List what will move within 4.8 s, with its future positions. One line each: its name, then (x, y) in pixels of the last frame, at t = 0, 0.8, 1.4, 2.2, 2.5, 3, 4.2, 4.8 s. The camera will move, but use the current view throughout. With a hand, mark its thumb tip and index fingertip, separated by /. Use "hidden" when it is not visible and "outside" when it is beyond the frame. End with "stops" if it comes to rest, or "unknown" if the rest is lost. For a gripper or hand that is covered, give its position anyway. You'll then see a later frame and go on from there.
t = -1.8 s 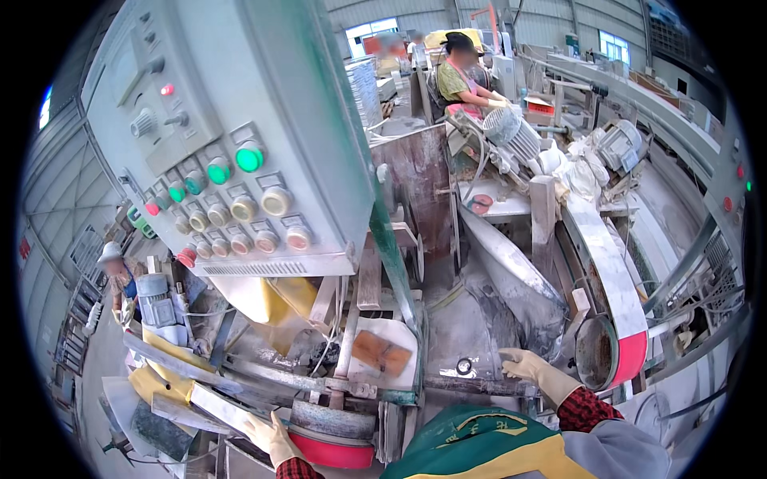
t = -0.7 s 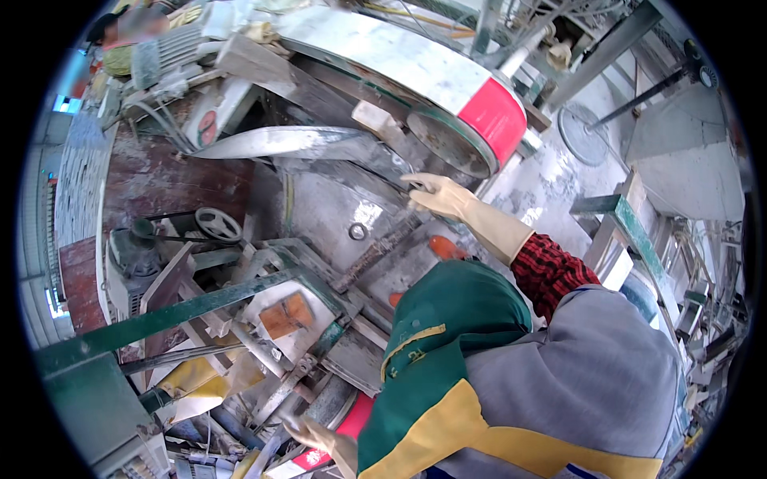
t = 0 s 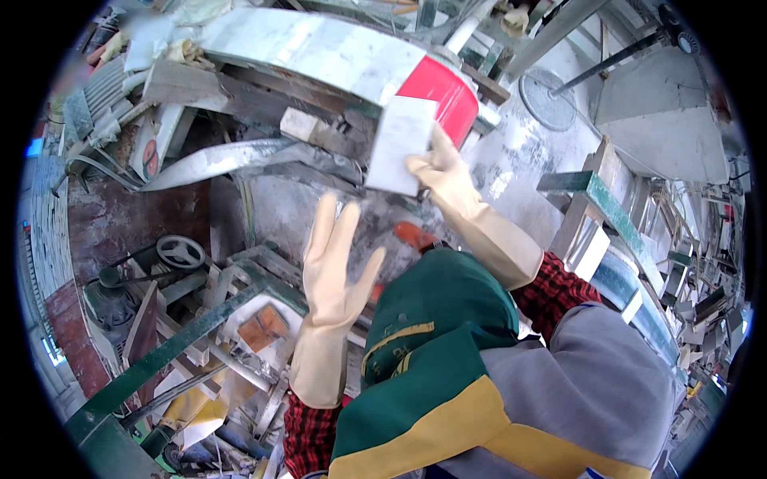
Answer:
white marble tile: (401, 145) (423, 80) (413, 82) (399, 77) (379, 75) stops
white marble tile: hidden hidden hidden hidden hidden hidden (299, 469) (313, 454)
left hand: (372, 250)/(352, 211) (315, 359)/(301, 349) (320, 363)/(308, 351) (313, 375)/(305, 367) (302, 380)/(296, 374) (277, 447)/(266, 453) (298, 448)/(303, 470) (315, 433)/(314, 451)
right hand: (410, 162)/(417, 120) (422, 100)/(452, 80) (436, 69)/(461, 38) (410, 89)/(428, 59) (419, 117)/(431, 92) (418, 113)/(426, 93) (442, 98)/(440, 74) (431, 109)/(429, 82)

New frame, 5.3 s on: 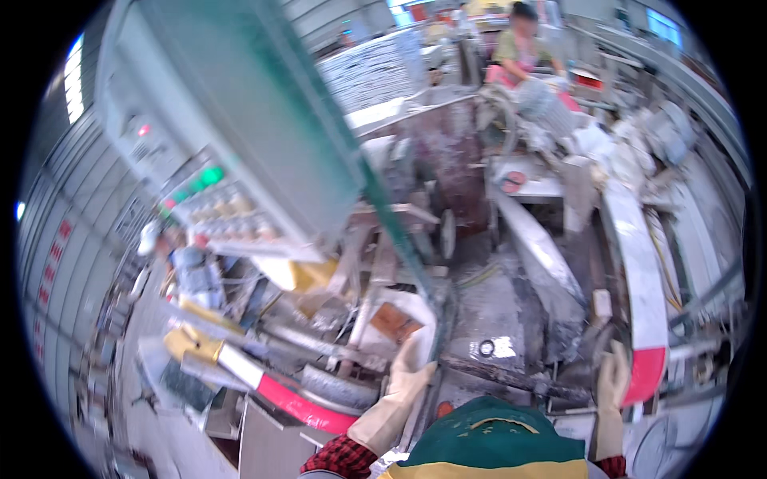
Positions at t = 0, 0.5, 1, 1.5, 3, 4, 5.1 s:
white marble tile: (435, 406) (640, 354) (654, 360) (651, 352) (652, 330) stops
left hand: (435, 365)/(419, 338) (571, 392)/(593, 367) (455, 366)/(455, 355) (443, 370)/(444, 359) (275, 376)/(259, 378) (283, 381)/(267, 384) (541, 368)/(549, 336)
right hand: (609, 359)/(609, 347) (627, 365)/(645, 354) (638, 368)/(656, 366) (637, 360)/(652, 369) (516, 373)/(517, 358) (511, 384)/(511, 371) (538, 358)/(552, 333)

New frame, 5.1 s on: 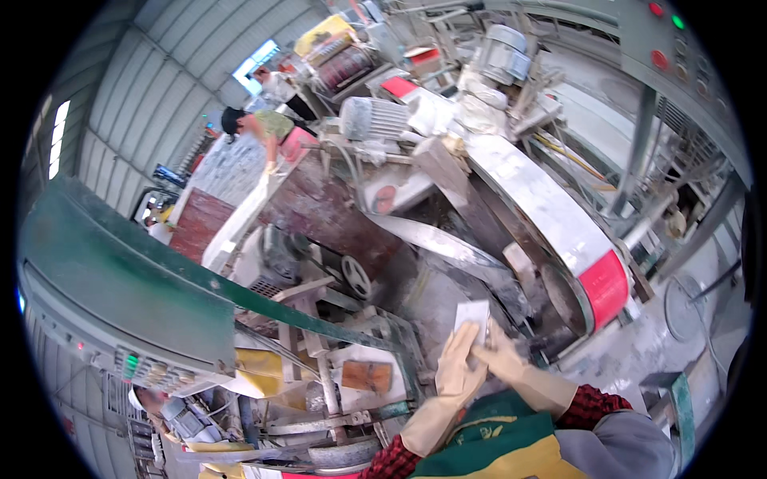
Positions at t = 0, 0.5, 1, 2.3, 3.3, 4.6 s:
white marble tile: (471, 322) (603, 274) (596, 268) (591, 263) (582, 252) (582, 252)
left hand: (481, 357)/(468, 328) (432, 392)/(429, 377) (426, 394)/(423, 381) (334, 469)/(318, 475) (345, 468)/(322, 474) (354, 466)/(323, 470)
right hand: (474, 349)/(478, 318) (591, 284)/(616, 267) (588, 279)/(614, 268) (589, 287)/(600, 262) (583, 366)/(585, 354) (572, 383)/(573, 374)

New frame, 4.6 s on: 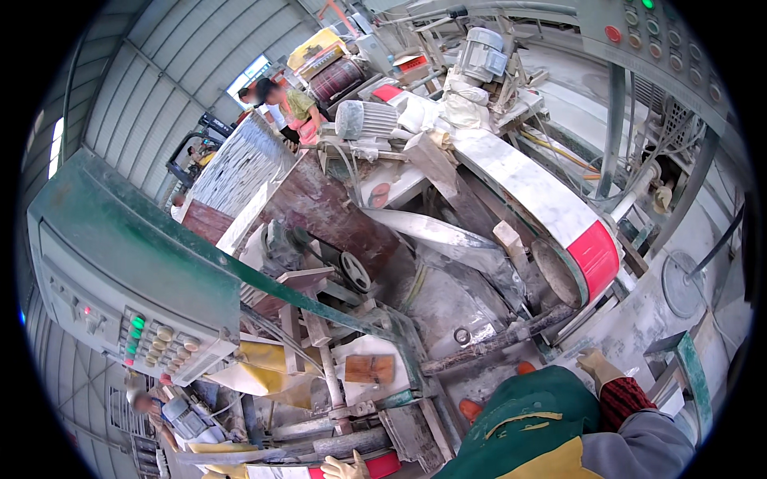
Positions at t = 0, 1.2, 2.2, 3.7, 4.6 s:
white marble tile: (334, 472) (340, 475) hidden (565, 257) (584, 236)
left hand: (358, 454)/(327, 459) (350, 459)/(327, 462) (322, 465)/(316, 474) (450, 372)/(434, 352) (407, 416)/(394, 406)
right hand: (575, 361)/(576, 353) (568, 363)/(569, 357) (566, 343)/(567, 332) (564, 270)/(582, 244) (570, 237)/(584, 235)

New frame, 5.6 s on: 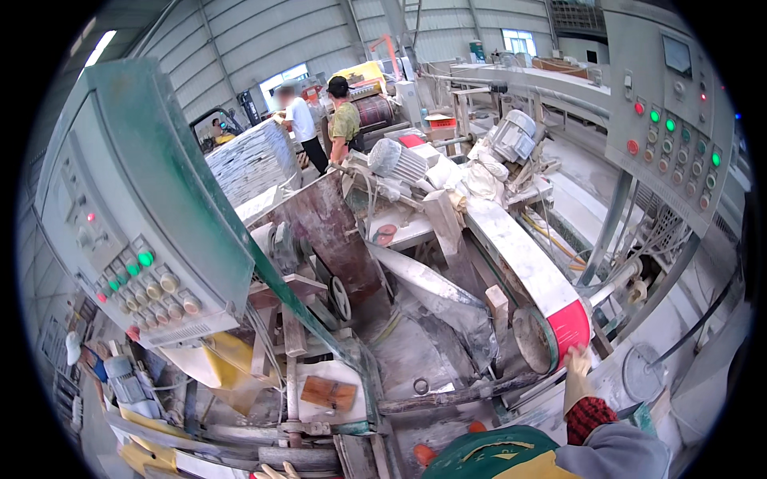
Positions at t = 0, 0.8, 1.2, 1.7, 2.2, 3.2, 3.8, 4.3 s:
white marble tile: hidden outside (285, 478) hidden hidden (428, 377) (563, 313) (561, 308)
left hand: (286, 466)/(261, 468) (294, 466)/(269, 467) (302, 467)/(272, 468) (278, 469)/(264, 473) (257, 473)/(244, 474) (438, 398)/(424, 370) (315, 424)/(303, 415) (291, 471)/(267, 469)
right hand: (573, 349)/(577, 343) (513, 403)/(510, 397) (521, 412)/(518, 409) (518, 410)/(514, 406) (530, 405)/(529, 396) (447, 385)/(448, 367) (552, 316)/(578, 308) (550, 325)/(559, 318)

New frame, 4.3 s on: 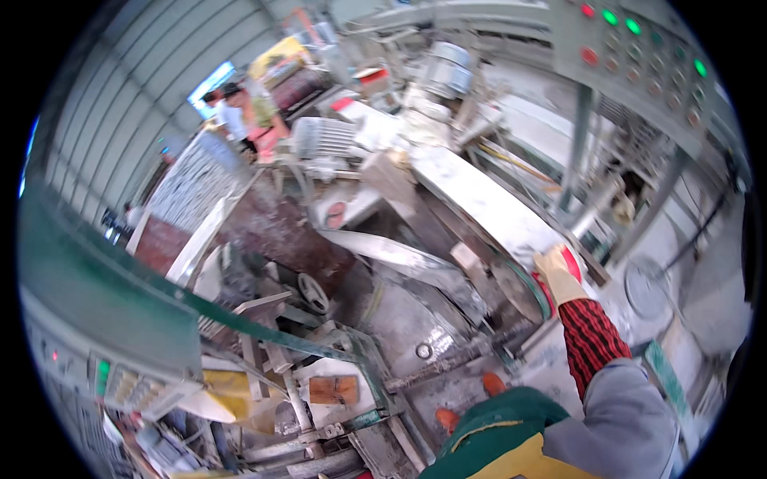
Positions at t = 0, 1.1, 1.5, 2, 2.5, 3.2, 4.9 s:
white marble tile: (542, 248) (525, 238) stops
white marble tile: hidden outside outside outside outside (303, 457) (546, 250)
left hand: (322, 478)/outside (313, 473)/(296, 478) (318, 477)/outside outside outside (315, 448)/(302, 443) (314, 434)/(313, 430)
right hand: (534, 268)/(543, 257) (546, 265)/(549, 255) (540, 261)/(542, 251) (459, 340)/(456, 330) (476, 346)/(471, 340) (434, 357)/(427, 351) (544, 256)/(566, 246)

